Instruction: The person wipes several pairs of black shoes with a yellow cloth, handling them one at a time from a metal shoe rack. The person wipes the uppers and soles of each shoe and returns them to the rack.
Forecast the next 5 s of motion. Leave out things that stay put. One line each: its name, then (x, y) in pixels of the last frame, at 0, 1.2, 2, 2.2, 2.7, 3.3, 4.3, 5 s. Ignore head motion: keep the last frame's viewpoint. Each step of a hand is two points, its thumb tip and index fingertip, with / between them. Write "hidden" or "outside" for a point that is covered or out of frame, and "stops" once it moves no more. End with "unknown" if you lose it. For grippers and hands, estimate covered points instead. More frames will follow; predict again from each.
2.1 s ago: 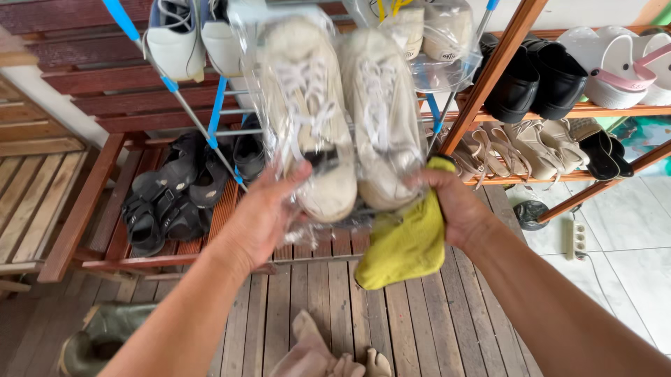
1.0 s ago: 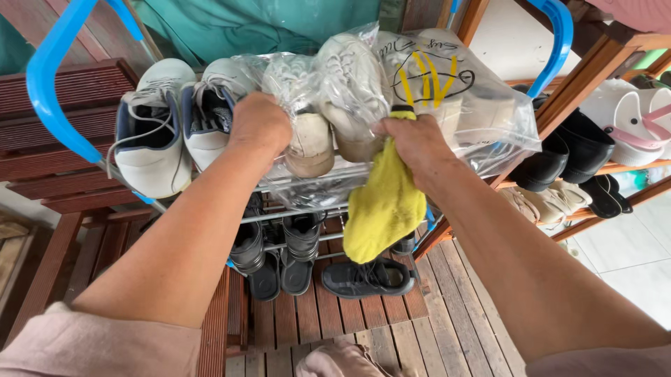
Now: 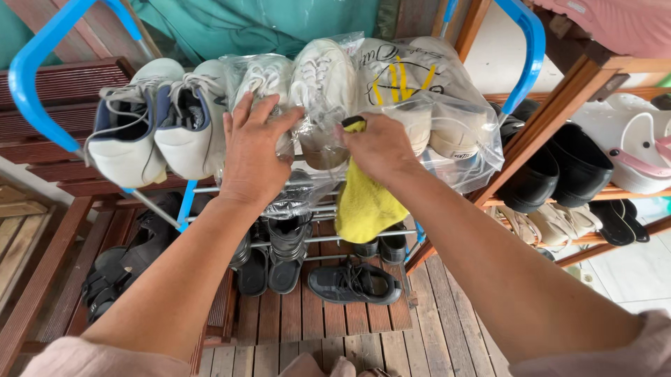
yellow cloth: (367, 197) (438, 215) (355, 330) (357, 363) (370, 367) (418, 336) outside outside
white sneakers in a plain clear plastic bag: (296, 110) (300, 131) (291, 178) stops
black lace-up sneaker: (354, 284) (354, 284) (354, 284) (354, 284) (354, 284) (350, 289) (323, 353) outside
left hand: (284, 161)/(303, 115) (312, 182)/(318, 140) (267, 338)/(270, 309) (258, 357)/(254, 326) (270, 349)/(270, 330) (320, 363)/(317, 352) (329, 375)/outside outside
right hand: (335, 130)/(348, 131) (418, 164)/(420, 107) (325, 269)/(328, 255) (321, 309)/(333, 286) (348, 327)/(363, 304) (395, 320)/(396, 305) outside outside

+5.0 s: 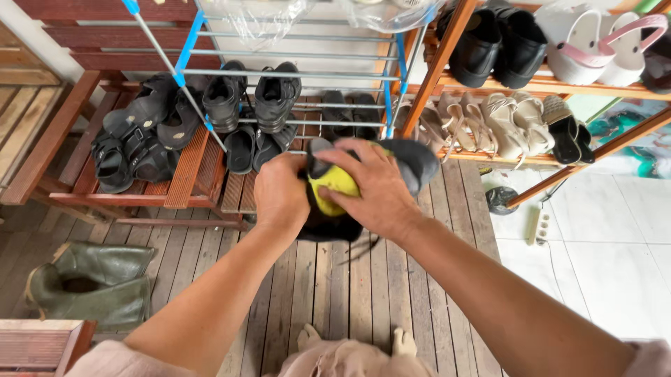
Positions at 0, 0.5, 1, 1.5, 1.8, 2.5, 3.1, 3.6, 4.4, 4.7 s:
yellow cloth: (333, 185) (416, 112) (476, 106) (512, 88) (426, 182) (434, 178) (444, 145) (429, 121) (450, 147) (486, 143)
black lace-up sneaker: (362, 188) (368, 156) (393, 152) (393, 149) (369, 163) (329, 126) (325, 129) (322, 121) (355, 89) (351, 100)
left hand: (300, 178)/(310, 164) (328, 143)/(334, 131) (361, 134)/(360, 119) (349, 149)/(347, 137) (331, 158)/(324, 147) (299, 164)/(291, 146) (298, 163)/(312, 164) (331, 138)/(350, 139) (391, 130)/(395, 130) (364, 126)/(380, 119)
right hand: (325, 195)/(321, 160) (417, 133)/(423, 84) (495, 122)/(471, 77) (520, 83)/(539, 44) (416, 174)/(416, 144) (447, 148)/(434, 145) (439, 132)/(433, 112) (425, 138)/(442, 88) (455, 165)/(449, 118) (494, 152)/(489, 117)

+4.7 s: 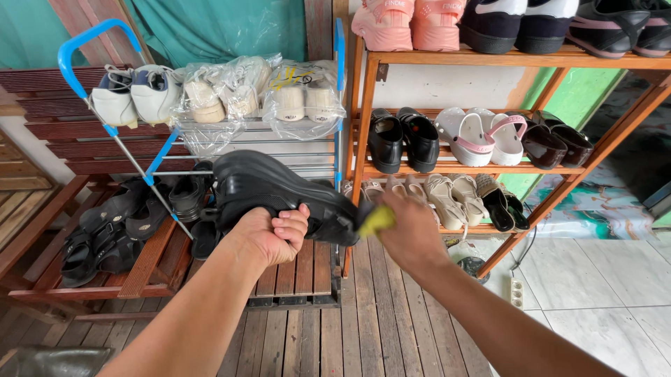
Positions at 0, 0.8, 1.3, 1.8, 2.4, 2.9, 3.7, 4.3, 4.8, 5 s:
yellow cloth: (375, 220) (326, 206) (367, 156) (364, 197) (354, 181) (357, 151) (330, 180) (386, 154) (426, 112) (349, 152)
black lace-up sneaker: (285, 197) (272, 171) (289, 171) (279, 160) (328, 149) (338, 182) (331, 165) (341, 188) (332, 190) (330, 200)
left hand: (293, 215)/(300, 209) (306, 197)/(300, 196) (299, 186)/(300, 179) (304, 182)/(304, 192) (306, 159)/(301, 152) (308, 157)/(316, 147) (310, 158)/(303, 155) (317, 167)/(306, 166) (303, 165)/(323, 146) (302, 162)/(324, 143)
right hand: (383, 227)/(373, 201) (343, 210)/(324, 173) (373, 159)/(372, 124) (369, 188)/(368, 172) (362, 191)/(345, 163) (379, 163)/(358, 127) (333, 192)/(327, 173) (363, 142)/(369, 145) (416, 74)/(407, 81) (356, 155)/(354, 122)

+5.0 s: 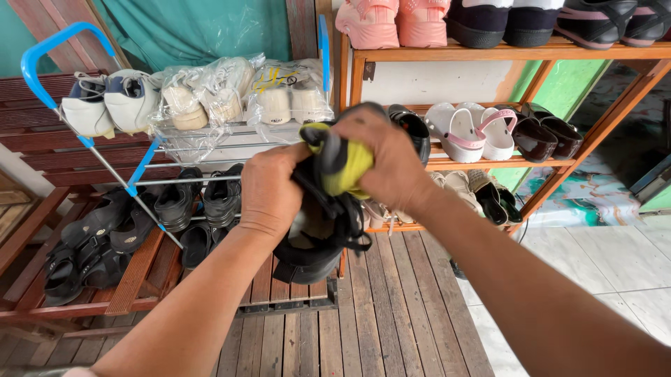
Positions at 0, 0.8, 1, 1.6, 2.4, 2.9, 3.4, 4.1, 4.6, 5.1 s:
yellow cloth: (342, 159) (364, 149) (378, 259) (352, 258) (290, 334) (270, 320) (278, 293) (285, 241) (270, 240) (215, 269)
black lace-up sneaker: (323, 209) (321, 212) (290, 183) (273, 233) (269, 278) (269, 275) (281, 243) (290, 209) (276, 203) (290, 206)
left hand: (292, 171)/(314, 149) (296, 177)/(313, 156) (260, 171)/(271, 145) (243, 210)/(242, 196) (248, 256)/(238, 252) (250, 283)/(241, 291) (256, 276)/(259, 267) (253, 247)/(261, 235) (232, 254)/(231, 246) (171, 264)/(168, 260)
right hand: (349, 163)/(346, 128) (353, 158)/(365, 134) (368, 232)/(358, 205) (339, 263)/(331, 232) (270, 327)/(270, 295) (263, 312)/(263, 285) (262, 274)/(275, 259) (274, 226)/(282, 215) (263, 231)/(268, 210) (198, 261)/(197, 247)

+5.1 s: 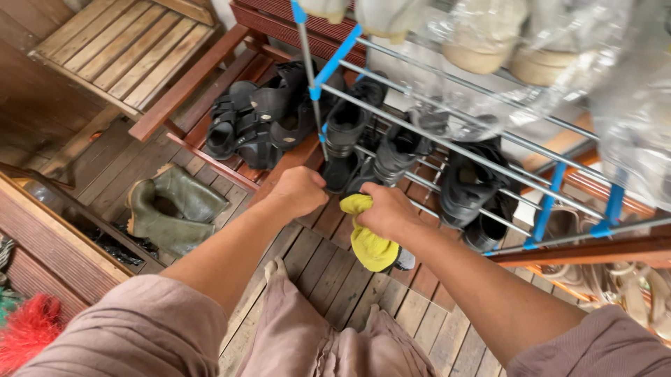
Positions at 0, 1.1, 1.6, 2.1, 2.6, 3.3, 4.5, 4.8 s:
yellow cloth: (371, 239) (275, 164) (233, 118) (282, 149) (224, 130) (275, 122) (373, 289) (501, 340)
black lace-up sneaker: hidden hidden (258, 80) (258, 80) (240, 78) (248, 172) (327, 292) (378, 304)
dark grey canvas shoe: (277, 94) (269, 76) (207, 65) (211, 84) (220, 86) stops
dark grey canvas shoe: (298, 115) (298, 115) (238, 64) (253, 85) stops
left hand: (325, 198)/(321, 186) (262, 119)/(266, 93) (213, 100)/(210, 80) (218, 120)/(215, 126) (233, 93)/(222, 102) (230, 133)/(246, 107) (289, 239)/(317, 223) (345, 249)/(377, 236)
right hand: (357, 221)/(359, 195) (272, 145)/(291, 131) (237, 116)/(234, 92) (283, 137)/(287, 133) (241, 125)/(240, 116) (278, 105)/(292, 69) (373, 330)/(392, 293) (518, 369)/(570, 342)

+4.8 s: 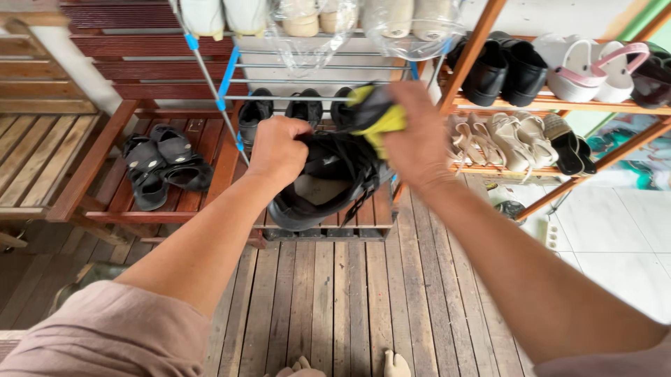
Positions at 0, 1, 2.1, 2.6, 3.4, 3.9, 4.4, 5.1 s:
yellow cloth: (377, 117) (526, 127) (586, 113) (576, 94) (484, 180) (498, 171) (544, 99) (573, 40)
black lace-up sneaker: (330, 173) (431, 152) (459, 143) (461, 139) (432, 56) (414, 54) (475, 86) (434, 24)
left hand: (297, 146)/(310, 131) (401, 118)/(415, 108) (414, 112)/(430, 97) (427, 104)/(436, 89) (379, 81)/(384, 71) (380, 70)/(383, 62) (452, 83)/(440, 97) (449, 70)/(463, 67)
right hand: (392, 129)/(393, 93) (527, 120)/(519, 82) (575, 107)/(591, 72) (579, 74)/(583, 56) (500, 139)/(492, 140) (508, 139)/(507, 113) (513, 128)/(526, 64) (532, 136)/(536, 70)

